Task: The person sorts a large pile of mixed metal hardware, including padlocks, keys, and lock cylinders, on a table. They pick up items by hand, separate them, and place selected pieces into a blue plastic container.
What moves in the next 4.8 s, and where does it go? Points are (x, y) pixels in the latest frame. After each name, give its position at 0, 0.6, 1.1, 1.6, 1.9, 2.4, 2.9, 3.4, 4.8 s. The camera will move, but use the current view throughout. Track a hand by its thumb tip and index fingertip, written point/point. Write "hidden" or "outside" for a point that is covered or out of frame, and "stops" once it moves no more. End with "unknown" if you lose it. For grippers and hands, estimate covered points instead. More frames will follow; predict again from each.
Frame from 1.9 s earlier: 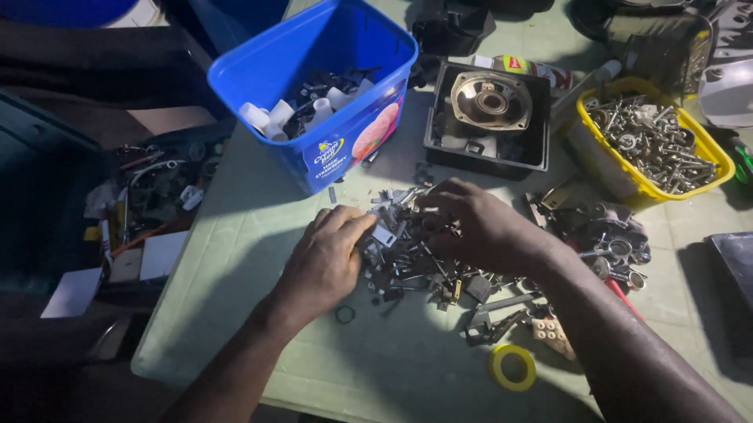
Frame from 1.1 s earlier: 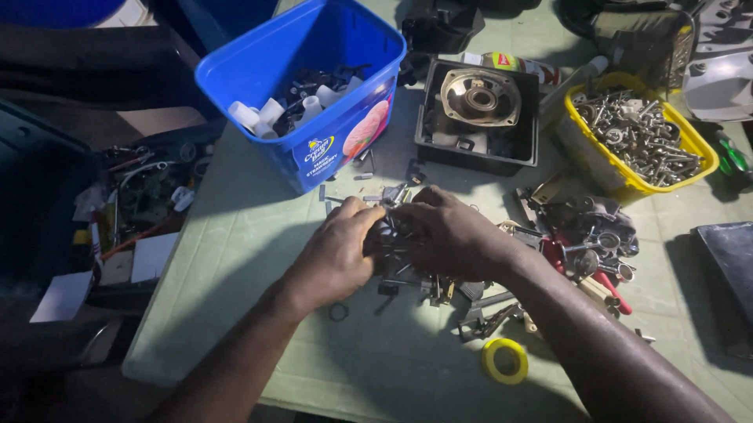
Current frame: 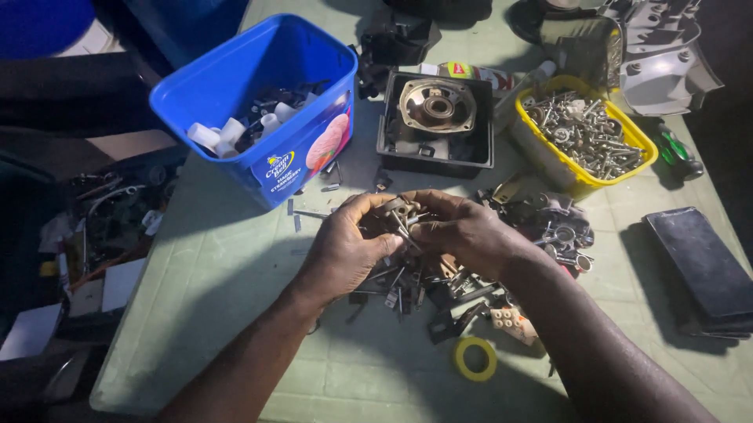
handful of mixed metal hardware: (397, 220) (301, 13) (269, 97) stops
left hand: (398, 238)/(400, 203) (312, 48)/outside (272, 160)/(269, 132) (268, 155)/(262, 118) (259, 211)/(270, 197) (279, 225)/(287, 212) (302, 220)/(309, 223) (223, 97)/(217, 67) (279, 220)/(275, 235)
right hand: (411, 235)/(398, 203) (324, 32)/(304, 11) (336, 135)/(331, 127) (320, 174)/(324, 175) (311, 188)/(311, 183) (337, 186)/(333, 190) (352, 194)/(344, 188) (293, 53)/(289, 40) (296, 202)/(298, 194)

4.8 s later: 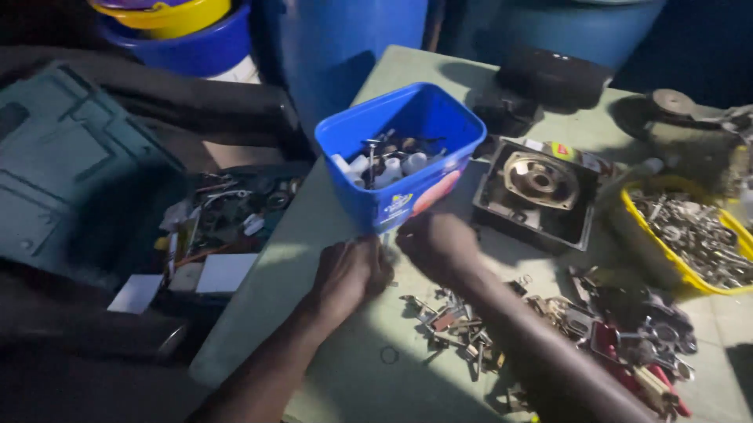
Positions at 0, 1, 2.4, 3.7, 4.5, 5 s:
left hand: (384, 253)/(374, 265) (344, 219)/(342, 225) (389, 289)/(386, 290) (388, 292)/(389, 294) (395, 293)/(389, 288) (444, 319)/(434, 308)
right hand: (402, 240)/(402, 233) (389, 245)/(395, 247) (443, 304)/(457, 296) (461, 127)/(458, 118) (474, 283)/(482, 276) (542, 304)/(535, 298)

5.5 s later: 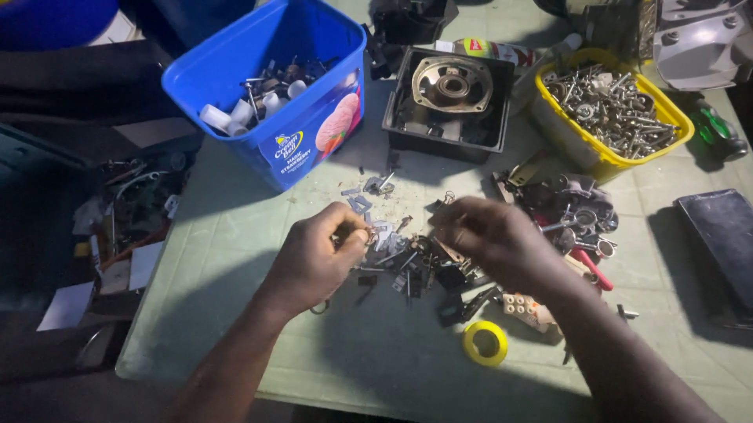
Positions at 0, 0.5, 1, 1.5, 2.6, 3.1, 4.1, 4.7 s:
small bunch of screws and pins: (364, 235) (316, 226) (352, 244) hidden (329, 242) (377, 191) (423, 215) (350, 144)
left hand: (361, 237)/(363, 236) (319, 234)/(317, 218) (352, 248)/(350, 247) (376, 246)/(356, 245) (330, 218)/(334, 213) (374, 195)/(379, 188) (404, 184)/(444, 187) (371, 124)/(377, 116)
right hand: (440, 236)/(432, 229) (417, 265)/(420, 260) (389, 269)/(390, 266) (414, 241)/(416, 230) (429, 219)/(422, 216) (438, 220)/(419, 193) (452, 221)/(451, 149) (496, 169)/(480, 162)

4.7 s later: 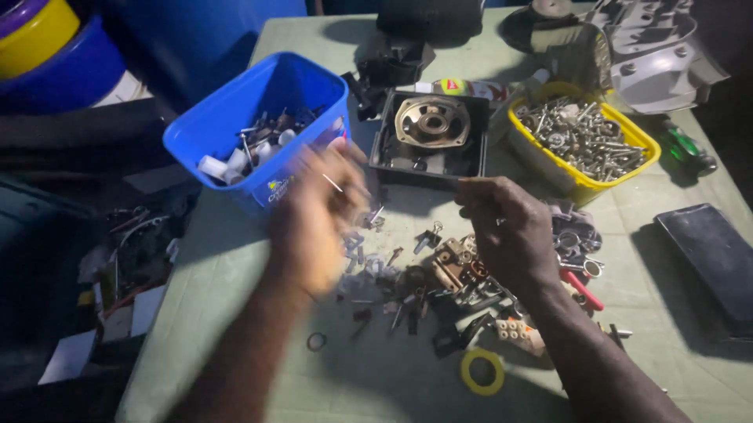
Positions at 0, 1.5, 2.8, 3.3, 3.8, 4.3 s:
left hand: (352, 166)/(358, 158) (389, 233)/(406, 220) (371, 314)/(376, 317) (385, 310)/(381, 314) (381, 317)/(382, 320) (316, 314)/(329, 287)
right hand: (475, 198)/(459, 193) (440, 262)/(445, 232) (402, 308)/(418, 311) (406, 314)/(420, 305) (410, 308)/(402, 301) (435, 266)/(415, 275)

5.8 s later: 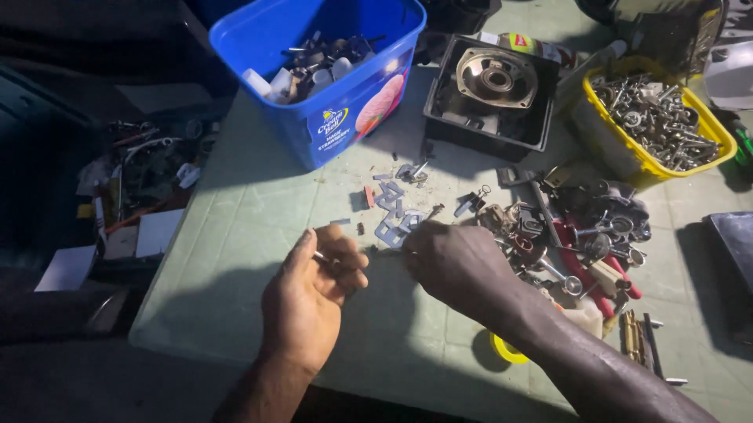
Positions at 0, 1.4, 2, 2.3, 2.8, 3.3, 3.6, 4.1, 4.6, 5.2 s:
few small screws and bolts: (326, 260) (353, 287) (372, 287) (367, 288) (358, 290) (352, 296) (349, 298) (364, 293) hidden hidden
left hand: (309, 236)/(339, 232) (340, 249)/(366, 289) (364, 246)/(387, 260) (389, 239)/(406, 257) (357, 258)/(376, 279) (353, 261)/(374, 280) (352, 265)/(371, 285) (366, 260)/(383, 277) (376, 188)/(394, 204) (457, 230)/(461, 226)
right hand: (413, 246)/(431, 265) (504, 209)/(498, 220) (449, 216)/(447, 213) (460, 214)/(444, 215) (432, 233)/(430, 236) (433, 235)/(430, 233) (452, 219)/(447, 219) (422, 226)/(435, 220) (479, 182)/(474, 183) (520, 267)/(511, 239)

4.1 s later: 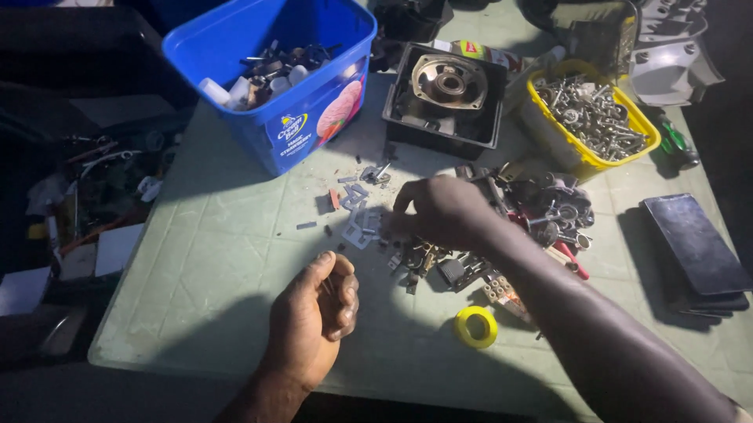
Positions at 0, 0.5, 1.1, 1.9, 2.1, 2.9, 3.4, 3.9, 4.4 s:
long black bolt: hidden hidden hidden hidden hidden hidden hidden (519, 137) outside
chunky grey metal lock part: hidden hidden hidden hidden hidden (572, 187) (567, 185) (615, 185) (475, 54)
left hand: (330, 257)/(348, 272) (337, 187)/(355, 202) (418, 225)/(423, 221) (402, 184)/(404, 180) (347, 92)/(349, 81) (479, 208)/(505, 203) (512, 192)/(515, 194) (506, 159)/(514, 158) outside
right hand: (385, 223)/(399, 218) (434, 177)/(430, 179) (477, 255)/(467, 231) (442, 191)/(444, 196) (395, 103)/(393, 112) (605, 233)/(602, 215) (563, 238)/(549, 198) (604, 197)/(604, 176) (474, 67)/(495, 78)

